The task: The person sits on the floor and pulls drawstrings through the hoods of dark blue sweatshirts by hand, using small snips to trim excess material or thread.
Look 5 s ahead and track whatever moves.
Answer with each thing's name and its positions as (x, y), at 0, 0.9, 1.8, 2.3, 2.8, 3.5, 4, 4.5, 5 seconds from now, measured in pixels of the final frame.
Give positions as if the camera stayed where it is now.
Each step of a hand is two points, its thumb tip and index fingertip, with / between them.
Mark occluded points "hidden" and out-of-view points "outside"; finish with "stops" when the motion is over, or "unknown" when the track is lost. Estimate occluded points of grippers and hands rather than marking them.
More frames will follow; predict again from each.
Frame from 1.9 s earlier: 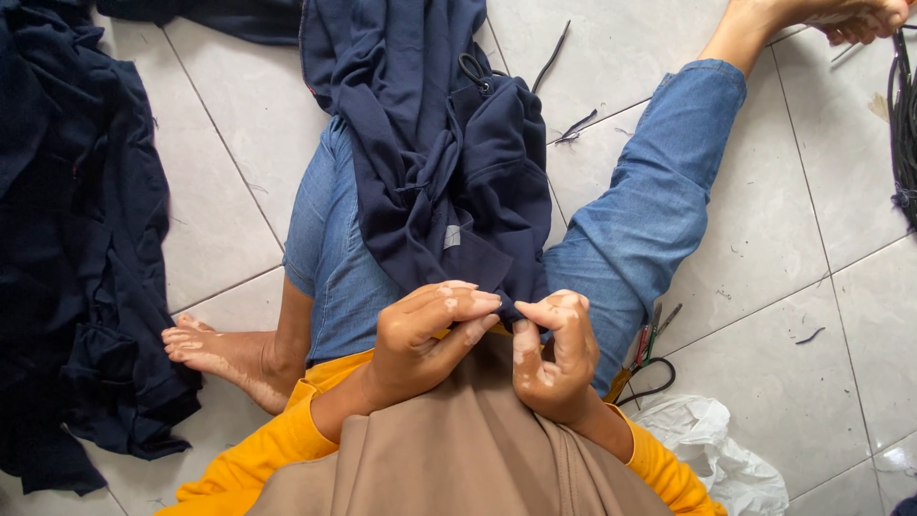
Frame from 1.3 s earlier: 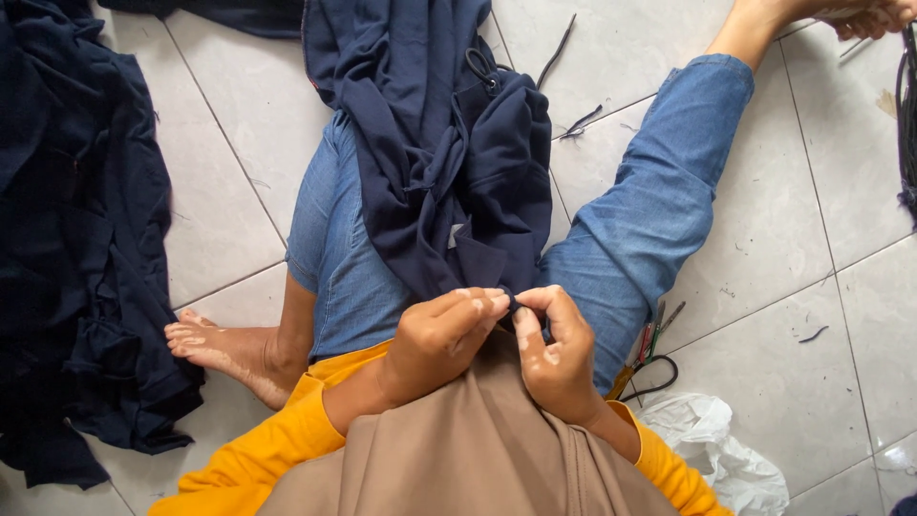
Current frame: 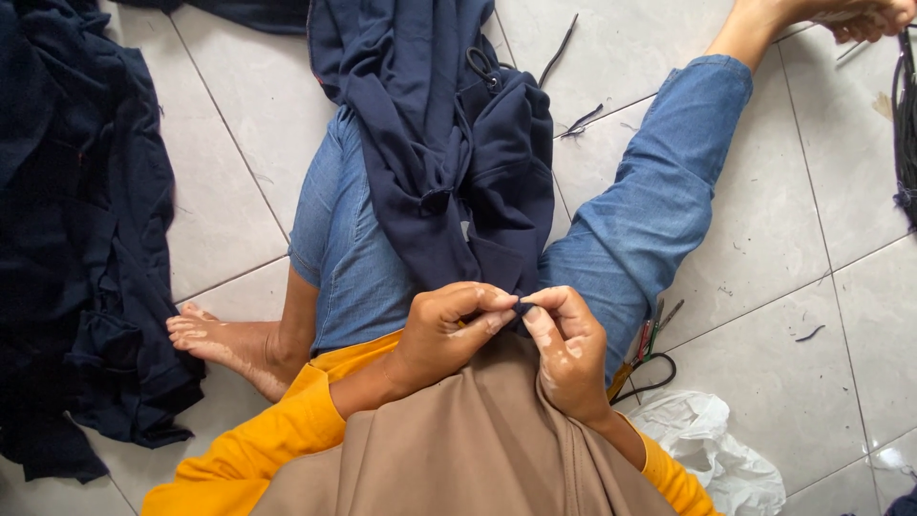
dark blue hooded sweatshirt: (447, 143) (443, 139) (443, 141) (440, 144) (429, 125) (412, 1) outside (293, 119) (290, 112)
left hand: (507, 312)/(511, 300) (496, 323)/(498, 296) (481, 324)/(486, 304) (483, 318)/(482, 297) (488, 286)/(485, 258) (452, 97)/(443, 46) (213, 97)/(161, 73) (487, 100)/(475, 40) (499, 106)/(500, 112)
right hand: (533, 304)/(525, 299) (516, 325)/(520, 302) (495, 329)/(494, 299) (496, 321)/(493, 295) (500, 276)/(497, 248) (591, 22)/outside outside (498, 110)/(500, 92) (502, 122)/(499, 109)

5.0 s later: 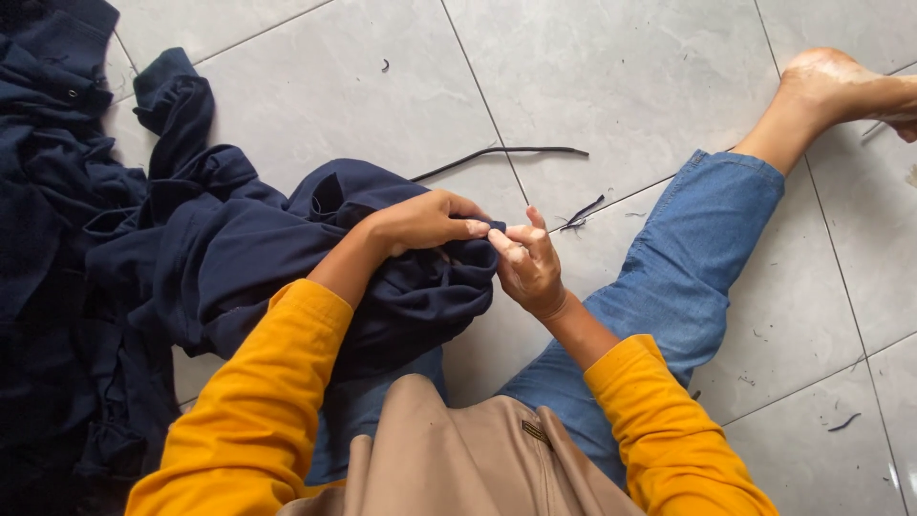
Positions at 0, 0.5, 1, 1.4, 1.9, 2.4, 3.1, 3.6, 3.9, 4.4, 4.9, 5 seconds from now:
dark blue hooded sweatshirt: (279, 251) (293, 261) (316, 248) (324, 241) (316, 238) (354, 187) (342, 187) (344, 185) (343, 185) (349, 183) stops
left hand: (492, 230)/(495, 227) (494, 242)/(492, 223) (537, 236)/(537, 226) (538, 228)/(541, 221) (533, 236)/(535, 231) (584, 168)/(590, 162) (541, 231)/(544, 218) (537, 232)/(542, 221) (539, 234)/(542, 223) (539, 239)/(541, 229) stops
right hand: (498, 239)/(492, 231) (512, 248)/(505, 234) (548, 237)/(549, 228) (547, 236)/(548, 228) (542, 242)/(541, 233) (601, 176)/(597, 168) (551, 235)/(560, 226) (549, 237)/(545, 235) stops

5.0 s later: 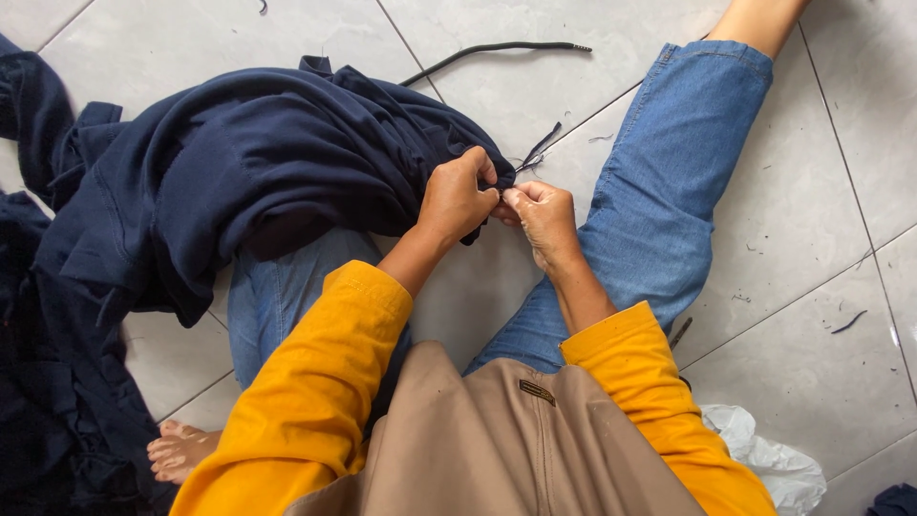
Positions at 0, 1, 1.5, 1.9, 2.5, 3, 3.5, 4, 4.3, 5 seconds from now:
dark blue hooded sweatshirt: (258, 169) (259, 171) (256, 168) (255, 169) (259, 171) (234, 173) (195, 264) (97, 459) (149, 463) (229, 417)
left hand: (491, 194)/(489, 181) (488, 198)/(487, 188) (489, 199)/(487, 187) (489, 202)/(488, 190) (493, 190)/(487, 177) (453, 199)/(451, 175) (354, 431)/(330, 428) outside outside outside
right hand: (502, 192)/(498, 191) (504, 198)/(502, 200) (504, 200)/(500, 202) (503, 203)/(499, 198) (505, 198)/(503, 189) (467, 201)/(463, 185) (394, 417)/(388, 403) outside outside outside

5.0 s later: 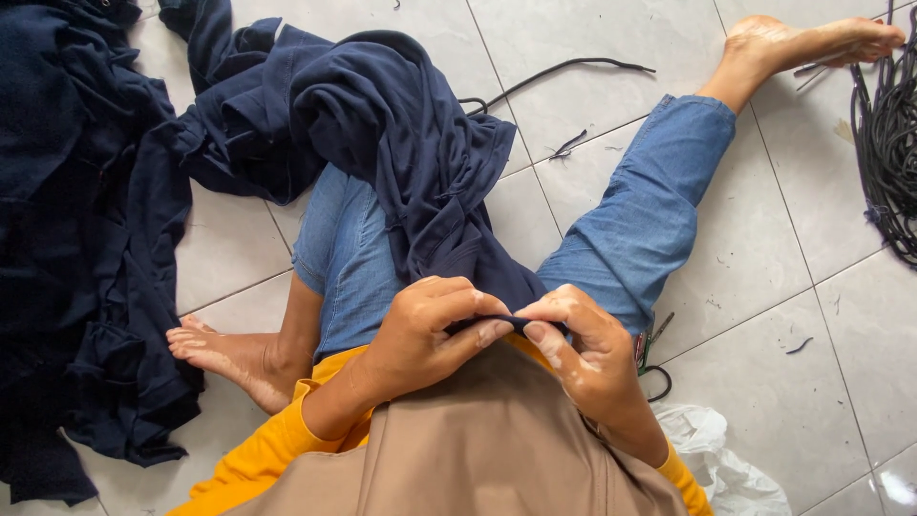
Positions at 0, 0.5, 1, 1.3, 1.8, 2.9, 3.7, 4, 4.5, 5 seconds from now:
left hand: (504, 323)/(506, 316) (504, 324)/(500, 313) (503, 326)/(496, 293) (491, 321)/(487, 326) (460, 324)/(470, 351) (495, 323)/(474, 329) (491, 329)/(479, 326) (465, 292)/(473, 278) (482, 296)/(484, 295) (481, 318)/(489, 305)
right hand: (533, 324)/(522, 318) (539, 321)/(529, 322) (519, 320)/(504, 307) (512, 315)/(503, 311) (506, 309)/(497, 302) (516, 318)/(509, 311) (510, 304)/(496, 298) (506, 304)/(497, 298) (509, 299)/(503, 294) (513, 311)/(505, 307)

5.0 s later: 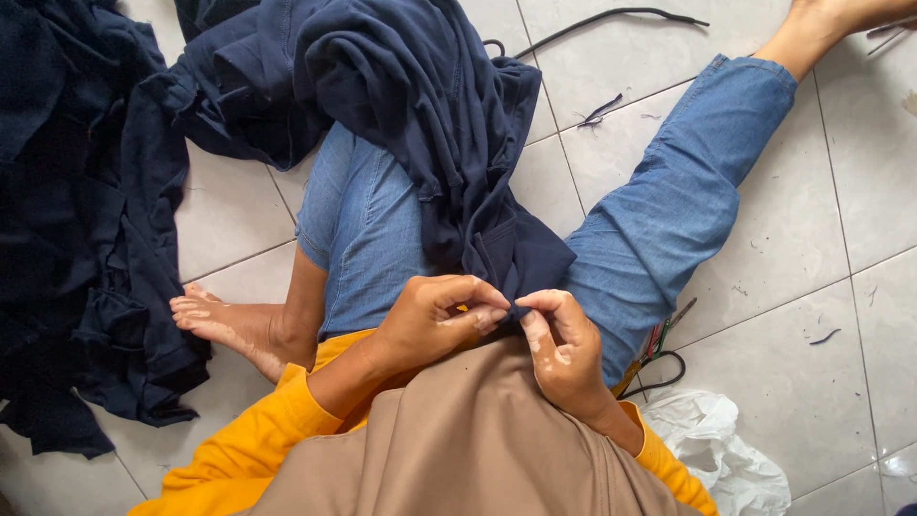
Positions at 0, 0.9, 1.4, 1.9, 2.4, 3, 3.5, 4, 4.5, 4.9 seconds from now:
dark blue hooded sweatshirt: (415, 103) (415, 104) (406, 103) (395, 99) (388, 100) (389, 91) (388, 86) (404, 95) (412, 94) (413, 93)
left hand: (495, 312)/(504, 300) (493, 332)/(498, 305) (469, 319)/(470, 290) (454, 314)/(453, 289) (439, 305)/(437, 284) (438, 313)/(438, 293) (430, 307)/(429, 301) (465, 329)/(471, 330) (470, 333)/(471, 336) (472, 333)/(477, 335)
right hand: (529, 306)/(521, 302) (515, 340)/(517, 316) (487, 321)/(481, 306) (459, 320)/(465, 294) (456, 316)/(453, 299) (453, 323)/(451, 298) (459, 323)/(447, 283) (494, 349)/(485, 311) (498, 356)/(491, 315) (502, 354)/(495, 313)

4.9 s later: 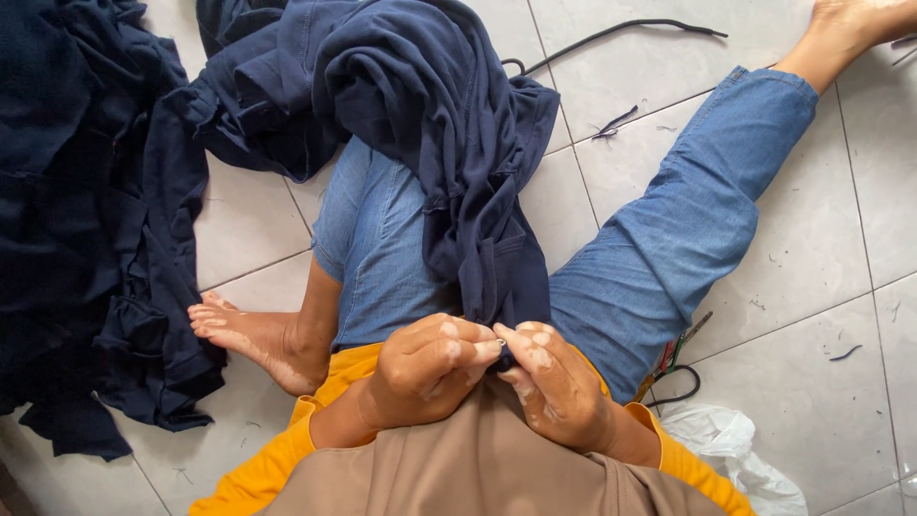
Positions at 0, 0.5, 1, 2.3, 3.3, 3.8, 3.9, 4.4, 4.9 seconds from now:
dark blue hooded sweatshirt: (427, 115) (426, 117) (429, 118) (437, 139) (450, 130) (399, 106) (399, 97) (430, 80) (428, 87)
red and green thread snips: (669, 351) (669, 351) (669, 351) (669, 351) (669, 351) (673, 343) (675, 344) (731, 370) (686, 308)
left hand: (484, 354)/(488, 356) (500, 364)/(503, 366) (497, 381)/(512, 372) (512, 350)/(508, 340) (542, 322)/(538, 349) (451, 202)/(470, 220) (491, 196)/(488, 210) (559, 236)/(556, 230) (537, 253)/(544, 244)
right hand: (513, 374)/(507, 332) (521, 362)/(511, 333) (531, 365)/(531, 343) (567, 327)/(559, 317) (601, 340)/(600, 307) (674, 361)/(683, 363) (677, 364)/(680, 364) (719, 388)/(732, 373) (668, 315)/(691, 294)

